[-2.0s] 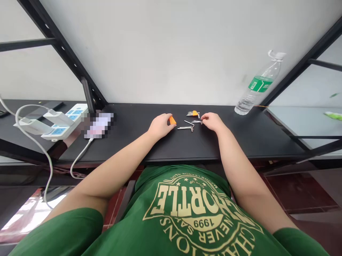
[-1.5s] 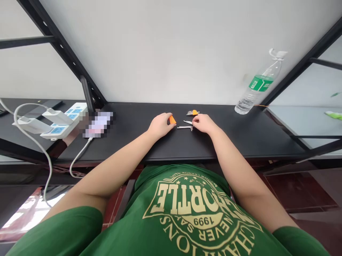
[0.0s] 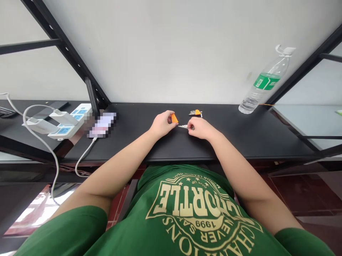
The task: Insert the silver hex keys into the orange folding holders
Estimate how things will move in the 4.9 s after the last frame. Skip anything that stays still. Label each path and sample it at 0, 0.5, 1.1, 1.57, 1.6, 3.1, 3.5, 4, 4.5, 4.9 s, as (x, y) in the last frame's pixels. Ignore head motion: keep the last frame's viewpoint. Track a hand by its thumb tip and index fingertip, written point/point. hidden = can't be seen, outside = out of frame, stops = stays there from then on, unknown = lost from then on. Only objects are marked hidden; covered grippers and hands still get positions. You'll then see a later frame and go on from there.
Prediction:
orange hex key holder: (174, 119) (175, 118) (176, 121) (179, 123) (180, 123) (176, 119) (176, 123) stops
silver hex key: (185, 127) (186, 120) (186, 123) (182, 126) (182, 126) (178, 123) (179, 127) hidden hidden hidden
left hand: (176, 124)/(174, 114) (178, 123)/(175, 112) (178, 126)/(178, 114) (180, 128)/(182, 117) (180, 128)/(182, 117) (178, 125)/(178, 114) (177, 128)/(179, 118) (180, 129)/(182, 122) (179, 129)/(179, 118) (179, 128)/(179, 118)
right hand: (191, 130)/(189, 130) (191, 123)/(191, 125) (192, 122)/(191, 125) (183, 129)/(185, 124) (184, 129)/(185, 124) (191, 123)/(189, 126) (191, 122)/(187, 126) (181, 126)/(182, 126) (180, 125)/(182, 126) (180, 128)/(178, 124)

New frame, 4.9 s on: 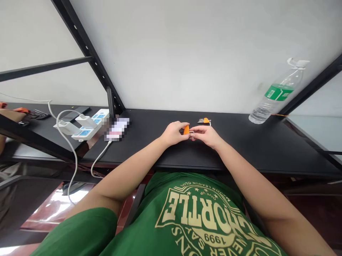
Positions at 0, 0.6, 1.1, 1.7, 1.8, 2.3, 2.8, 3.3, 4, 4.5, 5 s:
right hand: (190, 135)/(188, 131) (193, 133)/(193, 131) (200, 132)/(199, 133) (200, 135)/(199, 136) (200, 134)/(199, 135) (198, 130)/(194, 133) (196, 134)/(191, 134) (202, 134)/(200, 135) (200, 142)/(200, 142) (198, 133)/(195, 135) (194, 135)/(190, 136)

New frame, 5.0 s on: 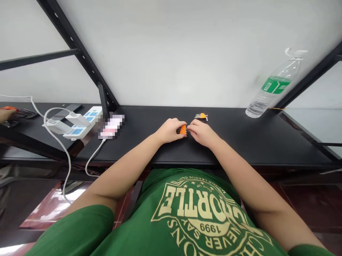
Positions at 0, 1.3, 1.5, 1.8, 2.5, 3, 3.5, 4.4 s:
left hand: (185, 135)/(187, 126) (183, 130)/(183, 119) (183, 130)/(183, 119) (183, 131)/(184, 121) (184, 133)/(186, 122) (185, 134)/(186, 123) (184, 134)/(186, 123) (188, 137)/(190, 128)
right hand: (190, 130)/(186, 132) (200, 129)/(199, 132) (200, 130)/(199, 132) (199, 137)/(199, 136) (195, 129)/(192, 131) (194, 127)/(190, 129) (194, 127)/(190, 129) (190, 129)/(189, 129)

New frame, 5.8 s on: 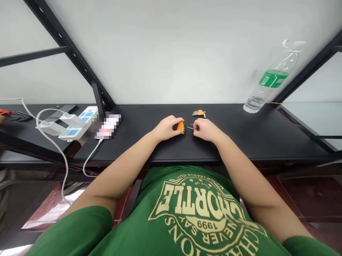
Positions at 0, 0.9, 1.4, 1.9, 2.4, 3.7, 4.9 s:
right hand: (196, 131)/(196, 132) (191, 125)/(189, 128) (189, 126)/(187, 128) (184, 125)/(191, 127) (200, 129)/(199, 130) (195, 127)/(193, 129) (185, 124)/(191, 126)

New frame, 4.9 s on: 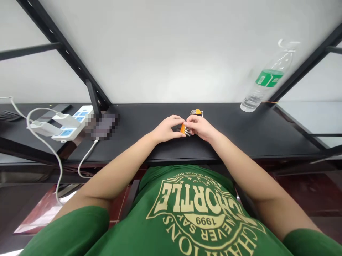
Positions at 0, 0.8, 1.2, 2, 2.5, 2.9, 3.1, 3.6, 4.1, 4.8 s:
orange hex key holder: (183, 129) (177, 125) stops
left hand: (185, 136)/(187, 125) (140, 111)/(124, 105) (141, 111)/(126, 102) (177, 129)/(175, 123) (179, 129)/(176, 121) (180, 130)/(178, 122) (180, 130)/(178, 122) (179, 129)/(177, 124) (180, 129)/(178, 126) (179, 130)/(176, 127)
right hand: (183, 124)/(189, 125) (189, 122)/(191, 123) (189, 122)/(190, 122) (182, 131)/(179, 126) (182, 128)/(182, 127) (183, 129)/(185, 128) (184, 128)/(185, 127) (184, 127)/(186, 125) (184, 127)/(181, 124) (187, 125)/(187, 128)

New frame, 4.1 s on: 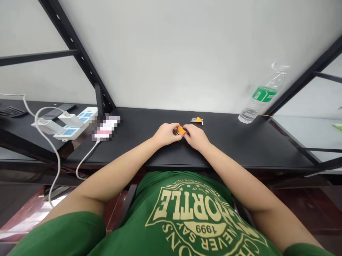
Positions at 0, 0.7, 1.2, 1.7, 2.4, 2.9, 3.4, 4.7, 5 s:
right hand: (185, 134)/(182, 131) (188, 132)/(187, 135) (186, 137)/(184, 134) (187, 135)/(191, 136) (185, 124)/(189, 127) (193, 123)/(197, 127) (195, 128)/(197, 131) (183, 130)/(183, 129) (184, 133)/(188, 134)

